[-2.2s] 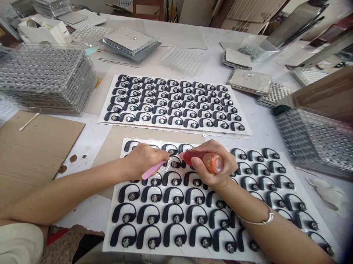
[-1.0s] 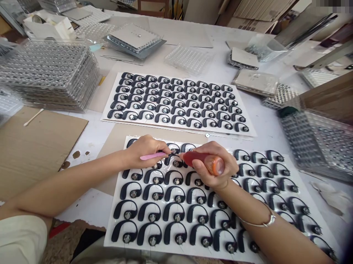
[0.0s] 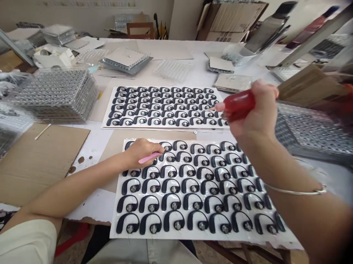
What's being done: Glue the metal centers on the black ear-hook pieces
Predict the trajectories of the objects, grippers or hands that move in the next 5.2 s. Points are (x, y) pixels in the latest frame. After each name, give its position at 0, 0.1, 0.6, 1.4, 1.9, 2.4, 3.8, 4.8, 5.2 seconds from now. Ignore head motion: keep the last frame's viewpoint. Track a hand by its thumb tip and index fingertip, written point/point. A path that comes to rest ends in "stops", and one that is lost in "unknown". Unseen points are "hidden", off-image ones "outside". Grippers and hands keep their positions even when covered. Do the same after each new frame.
red glue bottle with orange end: (245, 101) (266, 97) (205, 157) (190, 160) (190, 161) (190, 161) (194, 161) stops
pink tweezers: (150, 157) (151, 157) (156, 189) (157, 195) (156, 195) (156, 194) (155, 194) (154, 190) (153, 188)
left hand: (158, 153)/(162, 154) (158, 154)/(163, 154) (166, 170)/(166, 172) (165, 173)/(165, 172) (166, 173)/(166, 172) (165, 172)/(165, 172) (164, 171)/(165, 172) (164, 169)/(164, 171) (164, 168)/(166, 169)
right hand: (254, 84)/(259, 99) (278, 76)/(282, 91) (194, 157)/(199, 149) (181, 161)/(185, 153) (179, 162)/(185, 154) (180, 161)/(186, 153) (184, 161)/(189, 153) stops

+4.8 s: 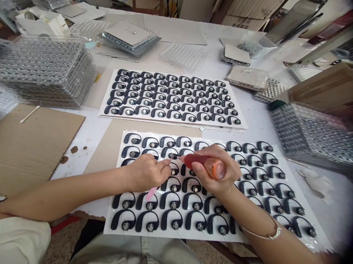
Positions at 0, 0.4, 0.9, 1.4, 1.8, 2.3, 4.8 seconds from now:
pink tweezers: (154, 188) (153, 186) (153, 184) (153, 172) (152, 164) (149, 157) (89, 165)
white sheet of black ear-hook pieces: (210, 183) (210, 183) (210, 183) (210, 183) (210, 183) (210, 183) (201, 189)
left hand: (166, 167)/(166, 168) (166, 165)/(168, 167) (166, 166)/(166, 166) (163, 164)/(166, 163) (163, 162)/(168, 162) (166, 158)/(169, 158) (118, 165)/(117, 158)

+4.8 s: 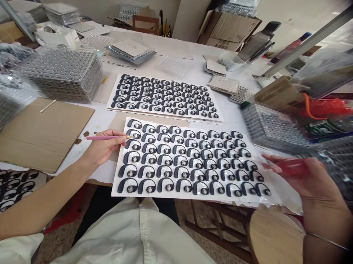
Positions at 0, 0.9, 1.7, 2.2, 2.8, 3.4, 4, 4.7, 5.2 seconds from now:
red glue bottle with orange end: hidden (218, 133) (151, 130) (151, 140) (149, 140) (149, 140) (150, 140) (167, 145) (156, 157)
pink tweezers: (106, 138) (119, 172) (125, 179) (126, 180) (125, 180) stops
white sheet of black ear-hook pieces: (189, 159) (165, 153) stops
left hand: (128, 138)/(125, 136) (133, 153)/(135, 157) (137, 159)/(136, 159) (137, 159)/(136, 159) (138, 159)/(135, 159) (138, 159)/(135, 159) (137, 159)/(136, 159) (132, 156)/(135, 159) (135, 157)/(135, 159)

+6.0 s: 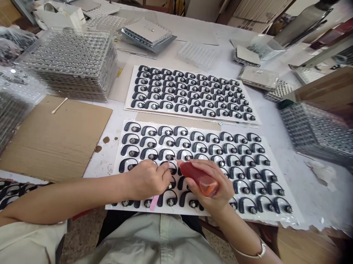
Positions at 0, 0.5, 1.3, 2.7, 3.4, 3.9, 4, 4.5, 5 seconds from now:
pink tweezers: (156, 198) (155, 197) (153, 190) (153, 180) (148, 162) (144, 158) (145, 158) (146, 158) (142, 157)
left hand: (164, 172)/(164, 175) (165, 171)/(165, 173) (163, 168)/(164, 170) (161, 167)/(162, 168) (162, 159)/(164, 160) (162, 153)/(163, 152) (162, 153)/(163, 152) (161, 153)/(164, 152) (155, 148)/(159, 147)

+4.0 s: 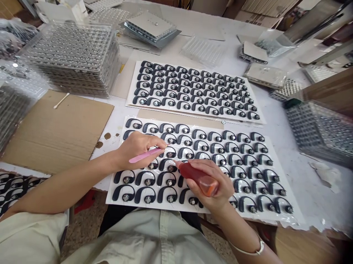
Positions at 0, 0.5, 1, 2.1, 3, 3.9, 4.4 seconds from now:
red glue bottle with orange end: (197, 177) (195, 177) (195, 178) (203, 188) (196, 194) (197, 194) (200, 192)
pink tweezers: (146, 155) (147, 155) (143, 154) (168, 224) stops
left hand: (163, 150)/(165, 149) (162, 150)/(165, 149) (156, 144)/(161, 144) (171, 188)/(170, 190) (172, 190)/(172, 187) stops
right hand: (186, 176)/(192, 165) (183, 177)/(189, 165) (182, 178)/(189, 167) (191, 185)/(199, 175) (183, 191)/(192, 181) (184, 189)/(194, 181) (189, 188)/(198, 180)

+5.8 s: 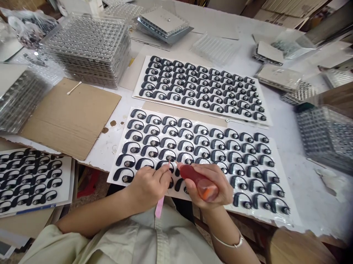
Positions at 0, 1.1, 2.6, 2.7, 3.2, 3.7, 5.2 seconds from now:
red glue bottle with orange end: (197, 181) (197, 181) (193, 181) (194, 181) (244, 171) (195, 189) (193, 193)
pink tweezers: (161, 205) (155, 187) (132, 185) (136, 191) (150, 213) (156, 222) (155, 223)
left hand: (165, 176)/(169, 173) (160, 171)/(168, 169) (148, 167)/(151, 166) (151, 173)/(155, 171) (158, 187)/(165, 187) (160, 189)/(167, 187) (159, 191)/(165, 188)
right hand: (187, 176)/(195, 169) (186, 177)/(195, 170) (179, 178)/(189, 170) (181, 177)/(190, 170) (241, 169)/(235, 156) (184, 187)/(195, 177) (180, 190)/(192, 180)

